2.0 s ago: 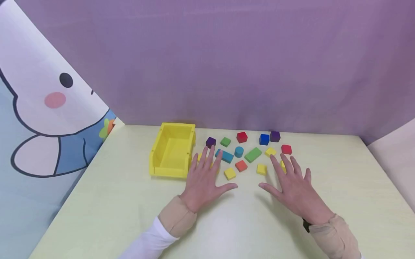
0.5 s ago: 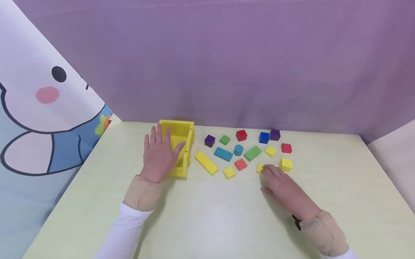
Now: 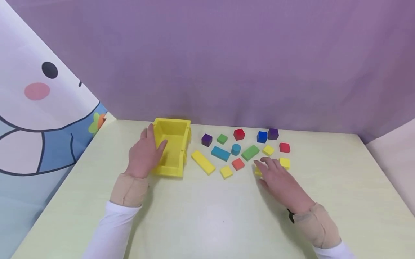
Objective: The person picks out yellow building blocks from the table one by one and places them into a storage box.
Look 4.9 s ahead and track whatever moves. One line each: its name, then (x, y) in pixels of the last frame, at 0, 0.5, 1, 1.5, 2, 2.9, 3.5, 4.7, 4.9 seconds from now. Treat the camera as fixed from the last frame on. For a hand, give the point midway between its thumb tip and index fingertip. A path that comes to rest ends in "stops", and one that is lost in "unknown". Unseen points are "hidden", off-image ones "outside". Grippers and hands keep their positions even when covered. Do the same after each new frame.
small yellow square block: (259, 171) (259, 172) (257, 171) (245, 162) (228, 154) (199, 147) (184, 147) (172, 152) (171, 155)
right hand: (256, 174) (257, 177) (254, 175) (242, 167) (225, 160) (196, 149) (181, 151) (168, 157) (167, 158)

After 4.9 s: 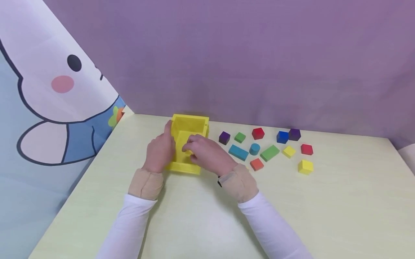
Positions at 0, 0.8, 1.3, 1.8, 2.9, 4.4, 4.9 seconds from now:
long yellow rectangular block: (224, 161) (224, 161) (224, 161) hidden (221, 161) (222, 150) (221, 142)
right hand: (186, 156) (185, 157) (183, 158) (195, 145) (214, 159) (217, 150) (215, 143)

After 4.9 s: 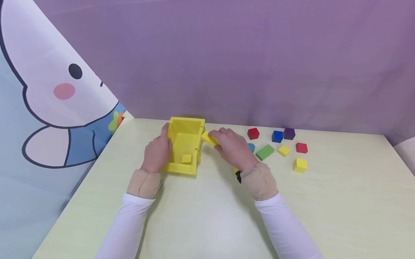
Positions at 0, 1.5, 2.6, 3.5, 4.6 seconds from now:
long yellow rectangular block: (211, 140) (179, 128) (181, 138) (183, 141) (185, 140)
right hand: (210, 143) (179, 131) (181, 137) (178, 136) (185, 148)

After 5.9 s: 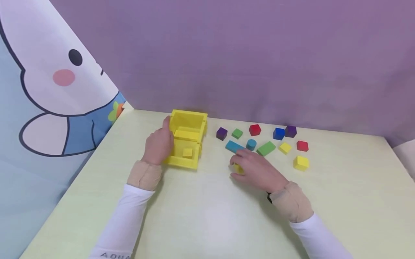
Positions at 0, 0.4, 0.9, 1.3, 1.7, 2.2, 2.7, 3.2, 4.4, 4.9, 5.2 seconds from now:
small yellow square block: (239, 168) (239, 166) (239, 163) (237, 160) (236, 157) (222, 151) (214, 141) (201, 137) (189, 139) (186, 140) hidden
right hand: (229, 171) (233, 170) (234, 167) (231, 165) (230, 163) (217, 156) (207, 146) (194, 142) (184, 143) stops

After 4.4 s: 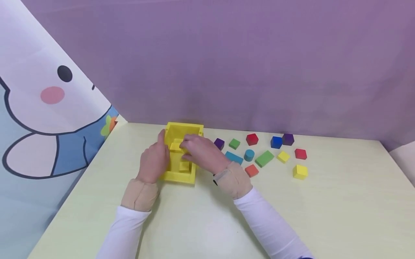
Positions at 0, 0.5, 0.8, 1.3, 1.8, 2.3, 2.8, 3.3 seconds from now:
right hand: (180, 155) (178, 156) (178, 157) (178, 158) (177, 154) (176, 154) (174, 149) (195, 145)

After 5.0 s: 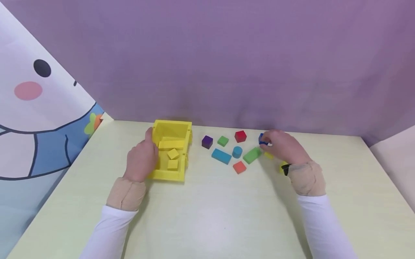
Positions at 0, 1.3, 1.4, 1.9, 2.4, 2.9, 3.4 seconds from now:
small yellow square block: (269, 154) (270, 144) (268, 142) (253, 137) (238, 134) (223, 132) (206, 132)
right hand: (260, 147) (265, 148) (263, 147) (248, 141) (234, 137) (219, 135) (202, 135)

